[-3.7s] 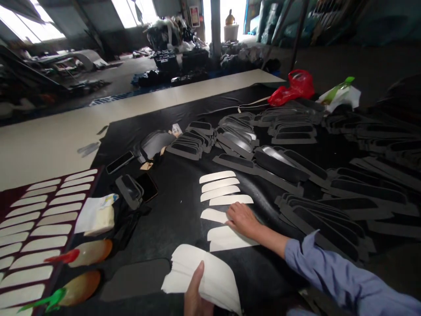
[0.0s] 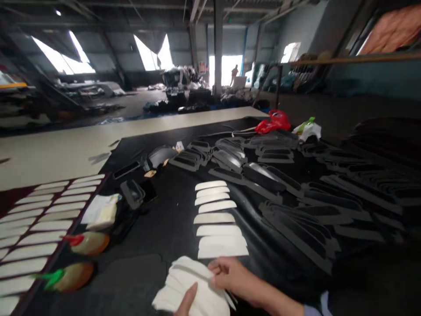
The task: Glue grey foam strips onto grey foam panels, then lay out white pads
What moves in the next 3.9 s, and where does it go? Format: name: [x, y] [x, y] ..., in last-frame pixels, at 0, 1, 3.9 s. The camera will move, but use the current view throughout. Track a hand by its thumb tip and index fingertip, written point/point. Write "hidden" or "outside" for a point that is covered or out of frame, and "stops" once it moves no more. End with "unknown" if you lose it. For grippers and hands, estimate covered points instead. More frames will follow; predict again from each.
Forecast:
stack of white pads: [192, 290] outside [144, 234]
white pad: hidden [221, 270] [187, 226]
left hand: [194, 274]/[198, 268] outside [141, 225]/[147, 225]
right hand: [209, 288]/[207, 277] [236, 275]/[228, 265] [150, 204]/[152, 205]

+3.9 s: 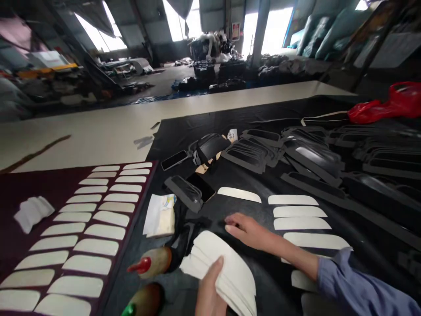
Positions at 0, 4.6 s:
stack of white pads: [220, 268] [229, 273]
left hand: [216, 255]/[218, 249] [230, 258]/[235, 255]
right hand: [227, 227]/[224, 225] [238, 239]/[232, 222]

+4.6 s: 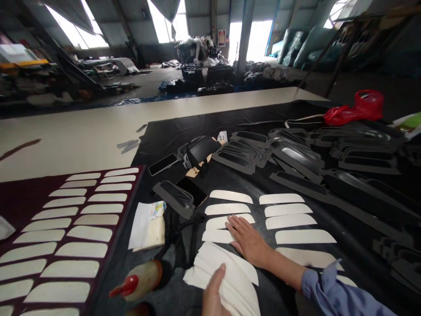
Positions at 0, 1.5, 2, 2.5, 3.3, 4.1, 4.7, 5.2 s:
stack of white pads: [224, 278] hidden hidden [212, 311] hidden outside outside outside
white pad: hidden [220, 255] [222, 251] [222, 254] [227, 246] stops
white pad: hidden hidden hidden hidden [225, 280] [233, 290] [234, 294] [248, 285]
right hand: [232, 241]/[225, 225] [235, 257]/[225, 243] [229, 239]/[224, 223] [232, 261]/[226, 250] [239, 276]/[240, 280] [238, 281]/[241, 288] [238, 281]/[245, 287] [251, 276]/[264, 282]

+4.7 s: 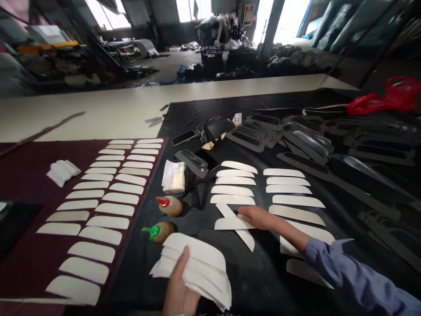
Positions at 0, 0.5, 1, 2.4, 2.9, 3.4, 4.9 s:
stack of white pads: [193, 266] [177, 273] [181, 273] [202, 268] [199, 272] [197, 275] outside
grey foam panel: [227, 246] [227, 246] [227, 246] hidden hidden hidden [216, 250]
white pad: [234, 224] [245, 215] [238, 221] [237, 218] [226, 225] [232, 220] [239, 218]
white pad: [239, 231] [239, 231] [239, 231] [239, 231] [222, 233] [230, 239] [230, 239]
left hand: [191, 250]/[192, 241] [169, 258]/[179, 245] [176, 259]/[184, 249] [204, 253]/[208, 248] unknown
right hand: [238, 216]/[242, 221] [248, 208]/[257, 215] [243, 215]/[248, 222] [243, 213]/[241, 215] [232, 236]/[232, 227] [241, 222]/[238, 224] [232, 263]/[230, 263]

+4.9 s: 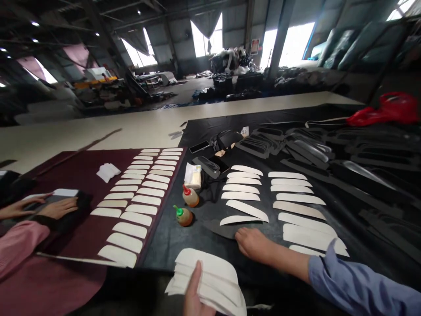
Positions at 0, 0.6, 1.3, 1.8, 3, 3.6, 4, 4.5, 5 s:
stack of white pads: [207, 279] [189, 256] [208, 263] [202, 274] [209, 268] [213, 264] [212, 264] stops
grey foam panel: [227, 231] [213, 192] [194, 205] stops
off-white pad: hidden hidden hidden hidden [239, 242] [240, 224] [244, 227] [244, 227] [240, 230]
white pad: hidden hidden [223, 243] [238, 250] [239, 247] stops
left hand: [203, 263]/[209, 259] [190, 243]/[198, 242] [208, 245]/[210, 243] [206, 258]/[205, 256] [216, 256]/[212, 248] [217, 255]/[213, 247] [216, 255]/[213, 249] stops
right hand: [240, 241]/[239, 242] [214, 205]/[214, 209] [227, 240]/[231, 246] [241, 239]/[245, 246] [248, 249]/[246, 238] [248, 237]/[246, 228] [241, 223]/[237, 216] [251, 214]/[251, 213] [244, 240]/[244, 232]

